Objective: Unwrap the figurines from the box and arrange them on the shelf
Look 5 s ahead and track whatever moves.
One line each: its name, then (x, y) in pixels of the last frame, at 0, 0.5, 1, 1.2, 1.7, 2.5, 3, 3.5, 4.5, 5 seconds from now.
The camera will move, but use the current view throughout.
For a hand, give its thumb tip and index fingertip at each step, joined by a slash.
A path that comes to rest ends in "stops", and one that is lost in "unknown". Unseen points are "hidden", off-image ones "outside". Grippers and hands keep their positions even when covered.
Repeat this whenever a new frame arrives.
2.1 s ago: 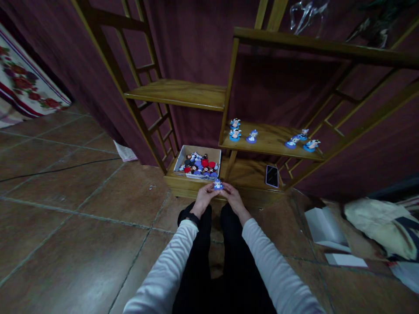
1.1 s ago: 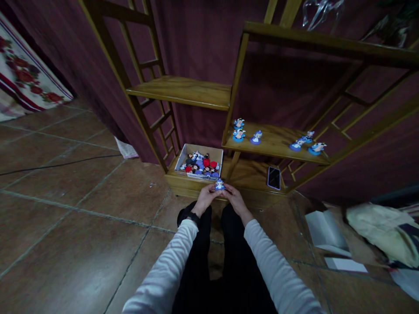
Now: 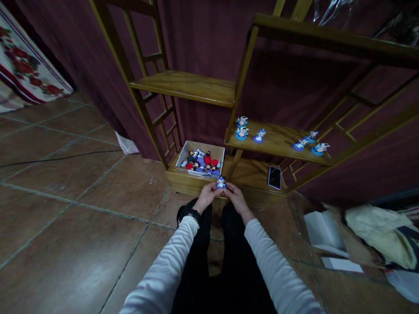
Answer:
left hand: (224, 191)/(223, 186) (225, 193)/(222, 185) (223, 192)/(222, 184) (223, 191)/(223, 184) (223, 190)/(223, 182) (224, 191)/(223, 182) (224, 189)/(224, 185) (222, 187)/(224, 188) (222, 183)/(225, 192) (221, 183)/(224, 191)

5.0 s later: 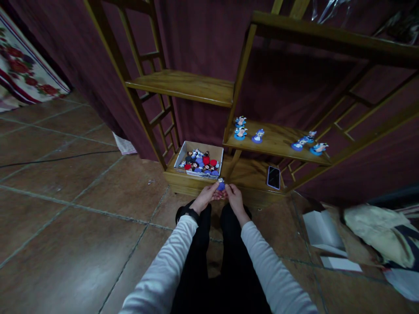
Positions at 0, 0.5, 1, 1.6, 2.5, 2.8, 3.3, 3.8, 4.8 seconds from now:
left hand: (220, 184)/(223, 192) (223, 193)/(222, 183) (220, 193)/(221, 185) stops
right hand: (226, 186)/(225, 190) (224, 190)/(223, 183) (228, 189)/(224, 185) (224, 189)/(222, 188) (222, 192)/(222, 183) stops

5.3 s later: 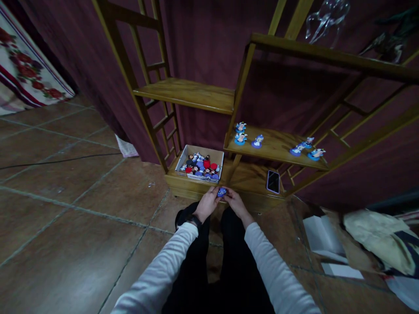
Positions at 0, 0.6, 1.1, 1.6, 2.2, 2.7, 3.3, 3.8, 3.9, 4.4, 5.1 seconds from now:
left hand: (219, 198)/(222, 188) (218, 199)/(224, 188) (219, 199)/(222, 189) (223, 198)/(221, 194) (221, 194)/(221, 189) (217, 188)/(217, 188) (217, 189)/(217, 188) (218, 190)/(217, 188) (218, 190)/(217, 188) (218, 189)/(218, 187) (224, 196)/(223, 189)
right hand: (222, 196)/(221, 188) (222, 198)/(221, 187) (221, 198)/(221, 188) (222, 197)/(219, 190) (222, 194)/(221, 187) (224, 190)/(221, 187) (224, 189)/(222, 184) (226, 188)/(223, 185) (226, 188)/(223, 185) (225, 188)/(224, 186) (224, 191)/(223, 187)

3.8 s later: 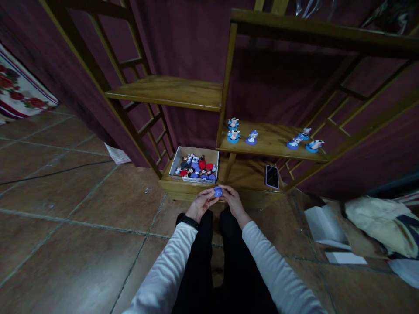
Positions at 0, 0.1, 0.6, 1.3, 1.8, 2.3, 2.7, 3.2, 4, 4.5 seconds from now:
left hand: (215, 193)/(214, 190) (215, 192)/(214, 190) (215, 191)/(215, 189) (222, 198)/(220, 191) (222, 199)/(221, 192) (222, 197)/(220, 189) (223, 199)/(220, 191) (223, 199)/(221, 193) (224, 198)/(224, 191) (222, 199)/(221, 189)
right hand: (223, 190)/(220, 187) (223, 190)/(220, 187) (223, 190)/(222, 188) (221, 193)/(220, 188) (222, 193)/(220, 189) (222, 193)/(221, 189) (223, 193)/(224, 194) stops

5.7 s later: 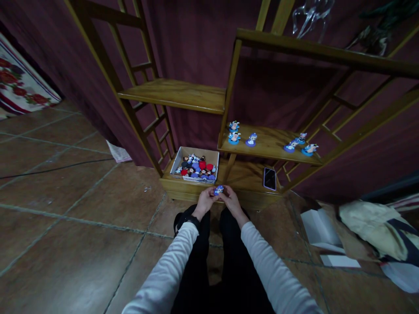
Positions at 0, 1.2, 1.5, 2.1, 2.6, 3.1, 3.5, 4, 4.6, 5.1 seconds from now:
right hand: (220, 194)/(220, 188) (221, 195)/(219, 191) (223, 194)/(223, 191) (227, 194)/(227, 194) (228, 192)/(227, 192) (230, 193)/(228, 187) (228, 193)/(226, 188) stops

